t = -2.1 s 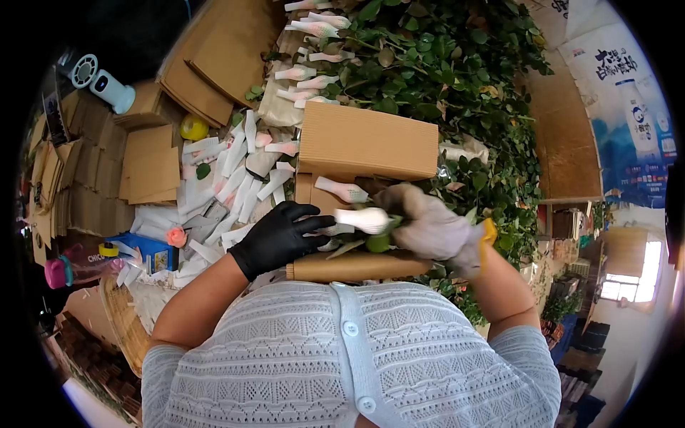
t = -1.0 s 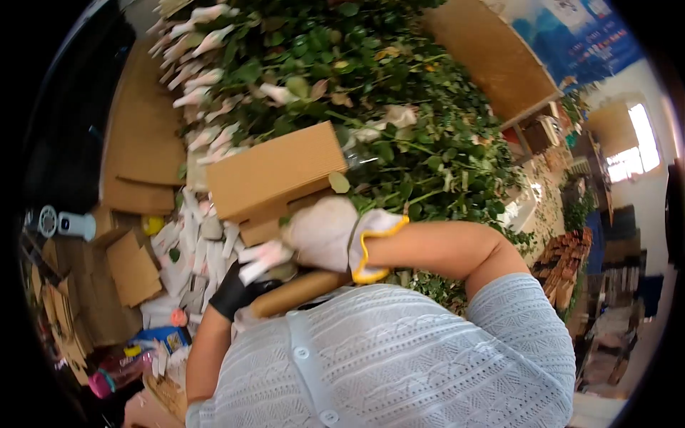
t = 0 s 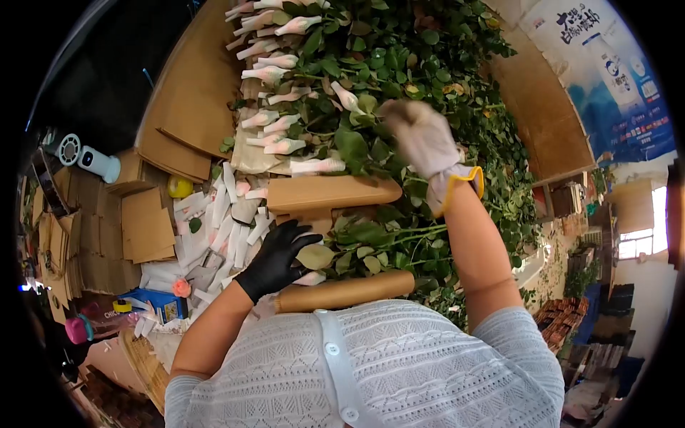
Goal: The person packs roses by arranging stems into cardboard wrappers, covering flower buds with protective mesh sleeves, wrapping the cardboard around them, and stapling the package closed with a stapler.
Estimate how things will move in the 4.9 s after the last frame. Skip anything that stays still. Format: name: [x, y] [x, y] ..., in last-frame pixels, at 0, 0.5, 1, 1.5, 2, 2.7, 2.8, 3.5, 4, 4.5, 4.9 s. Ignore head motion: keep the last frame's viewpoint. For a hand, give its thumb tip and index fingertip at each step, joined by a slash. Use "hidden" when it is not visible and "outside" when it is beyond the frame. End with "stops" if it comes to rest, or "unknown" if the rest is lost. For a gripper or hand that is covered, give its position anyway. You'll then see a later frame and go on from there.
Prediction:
pink rose with leafy stem: [348, 101] [487, 80] hidden hidden hidden hidden hidden hidden hidden hidden hidden
pink rose with leafy stem: [326, 166] [326, 166] [326, 166] [317, 215] [484, 318] hidden hidden hidden hidden hidden hidden
pink rose with leafy stem: hidden hidden hidden hidden hidden hidden hidden [319, 231] [317, 269] [324, 266] [321, 262]
pale pink rose with leafy stem: hidden hidden hidden hidden hidden hidden hidden hidden hidden [300, 223] [260, 220]
left hand: [299, 267]/[318, 238] [304, 268]/[312, 236] [301, 264]/[311, 238] [305, 279]/[312, 244] [305, 267]/[313, 236] [309, 271]/[313, 234] [309, 272]/[312, 234] [305, 271]/[307, 237] [301, 263]/[302, 231] [291, 234]/[280, 221] [215, 257]/[202, 234]
right hand: [389, 120]/[389, 116] [464, 162]/[454, 140] [388, 229]/[379, 219] [453, 207]/[454, 192] [528, 213]/[525, 211] [534, 181]/[533, 176] [446, 139]/[436, 126] [412, 235]/[407, 217] [343, 266]/[324, 245] [341, 268]/[311, 249] [323, 270]/[302, 240]

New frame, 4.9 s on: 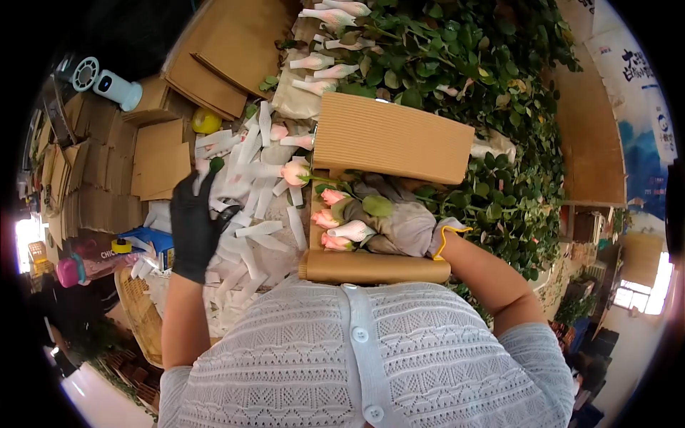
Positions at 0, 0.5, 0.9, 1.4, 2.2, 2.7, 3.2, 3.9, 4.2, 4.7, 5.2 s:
pink rose with leafy stem: [355, 231] [351, 230] [385, 188] [363, 196] [374, 192] [386, 196] [414, 197] [414, 204] [408, 205] [488, 139] [548, 180]
pale pink rose with leafy stem: [296, 171] [296, 171] [296, 171] [296, 171] [306, 183] [324, 178] [348, 172] [353, 185] [347, 186] [432, 101] [381, 99]
left hand: [236, 205]/[226, 177] [245, 230]/[245, 192] [329, 232]/[342, 217] [341, 234]/[354, 219] [339, 242]/[353, 225] [348, 230]/[355, 215] [346, 231]/[354, 218] [342, 234]/[352, 206] [342, 234]/[352, 206] [341, 229]/[350, 181] [333, 243]/[352, 237]
right hand: [355, 239]/[339, 202] [367, 236]/[339, 203] [396, 214]/[378, 188] [381, 205]/[377, 181] [382, 201]/[392, 190] [406, 206]/[409, 183] [438, 218]/[436, 193] [425, 209]/[414, 185] [429, 207]/[418, 187] [491, 147]/[492, 125] [539, 168]/[541, 142]

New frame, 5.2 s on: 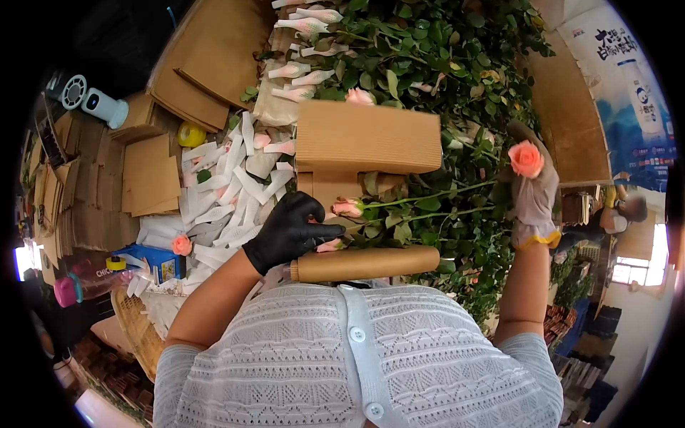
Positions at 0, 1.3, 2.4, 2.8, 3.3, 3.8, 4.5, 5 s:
pink rose with leafy stem: [526, 159] [351, 213] hidden hidden hidden hidden hidden hidden
pale pink rose with leafy stem: [361, 98] [361, 98] [361, 98] [573, 68] hidden hidden hidden hidden
rose in white mesh sleeve: hidden hidden hidden hidden hidden [320, 32] [306, 96] [322, 109]
left hand: [322, 242]/[339, 233] [330, 244]/[333, 212] [316, 213]/[338, 189] [318, 212]/[335, 187] [321, 218]/[338, 189] stops
right hand: [515, 149]/[515, 124] [368, 214]/[355, 202] [463, 170]/[466, 150] [568, 162]/[564, 156] [455, 216]/[456, 188] [409, 50]/[408, 35] [392, 89]/[385, 73] [403, 108]/[393, 100]

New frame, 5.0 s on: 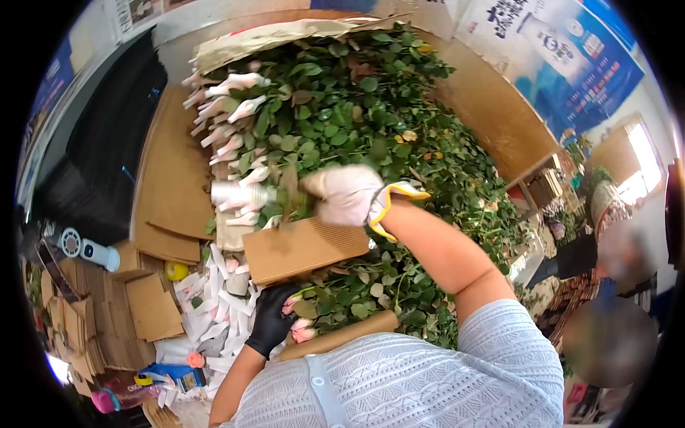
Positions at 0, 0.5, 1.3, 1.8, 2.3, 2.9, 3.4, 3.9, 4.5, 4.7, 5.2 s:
pink rose with leafy stem: hidden hidden [281, 32] [293, 303] [297, 300] [290, 285] [289, 285] hidden hidden hidden [281, 287]
rose in white mesh sleeve: [264, 231] [280, 236] stops
rose in white mesh sleeve: [244, 196] [304, 230] stops
white mesh sleeve: hidden hidden hidden [286, 305] [290, 300] [303, 311] [300, 310] hidden hidden hidden hidden
left hand: [296, 313]/[297, 289] [294, 313]/[298, 288] [294, 313]/[297, 289] [298, 310]/[299, 295] [278, 293]/[284, 289] [292, 312]/[295, 300] [291, 314]/[292, 300] [294, 312]/[289, 283] [292, 317]/[287, 288] [296, 315]/[291, 290] [285, 329]/[285, 310]
right hand: [319, 211]/[312, 205] [341, 191]/[333, 181] [369, 83]/[367, 68] [376, 284]/[371, 276] [386, 291]/[390, 282] [364, 272]/[367, 263] [369, 276]/[370, 262] [315, 295]/[317, 293] [302, 291]/[307, 286] [306, 293]/[303, 285] [329, 315]/[317, 306]

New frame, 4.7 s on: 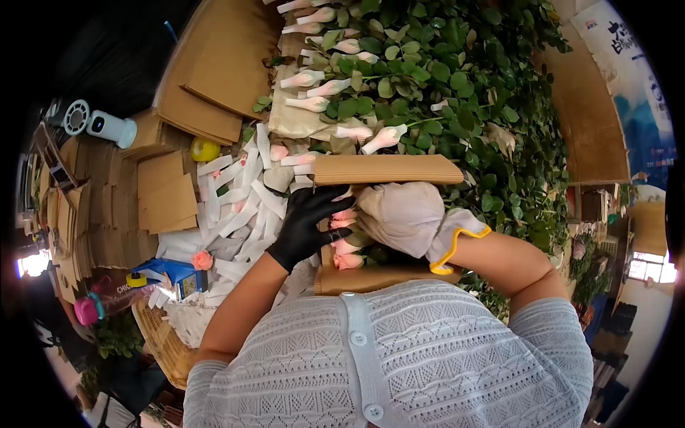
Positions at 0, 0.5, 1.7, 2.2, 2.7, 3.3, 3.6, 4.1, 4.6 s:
rose in white mesh sleeve: [387, 137] [387, 137] [387, 137] [387, 137] [387, 137] [387, 137] [387, 137] [415, 85] [456, 10]
small cardboard sheet: hidden [164, 201] [352, 237] hidden hidden [326, 229] hidden hidden hidden
small cardboard sheet: hidden hidden [153, 214] [133, 193] [248, 240] [364, 228] [363, 233] [382, 228] [382, 228]
left hand: [344, 234]/[349, 202] [329, 250]/[339, 227] [323, 239]/[334, 221] [300, 221]/[298, 195] [342, 193]/[339, 177] [324, 189]/[318, 186] [351, 261]/[358, 220] [345, 265]/[362, 244] [354, 245]/[369, 226]
right hand: [371, 212]/[370, 202] [402, 250]/[388, 234] [371, 253]/[350, 222] [179, 234]/[170, 222] [280, 262]/[249, 215] [386, 237]/[396, 219] [393, 244]/[398, 231] [453, 142]/[447, 126] [530, 59]/[523, 56]

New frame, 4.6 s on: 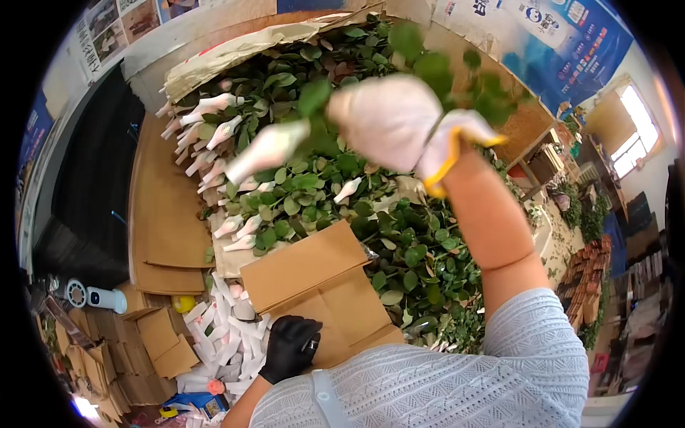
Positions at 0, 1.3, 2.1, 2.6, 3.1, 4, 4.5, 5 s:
rose in white mesh sleeve: [273, 148] [330, 142] hidden hidden hidden hidden hidden hidden
bunch of roses in mesh sleeves: hidden hidden hidden [286, 40] [253, 179] [298, 162] outside [311, 1]
left hand: [314, 341]/[317, 323] [306, 319]/[286, 288] [254, 234]/[252, 215] [231, 229]/[216, 205] [238, 193]/[230, 163] [280, 200]/[284, 186] [270, 216]/[268, 209] [262, 244]/[260, 236]
right hand: [352, 138]/[348, 137] [374, 157]/[370, 154] [341, 219]/[338, 206] [268, 64]/[265, 54] [256, 177]/[241, 160] [295, 147]/[276, 144] outside outside

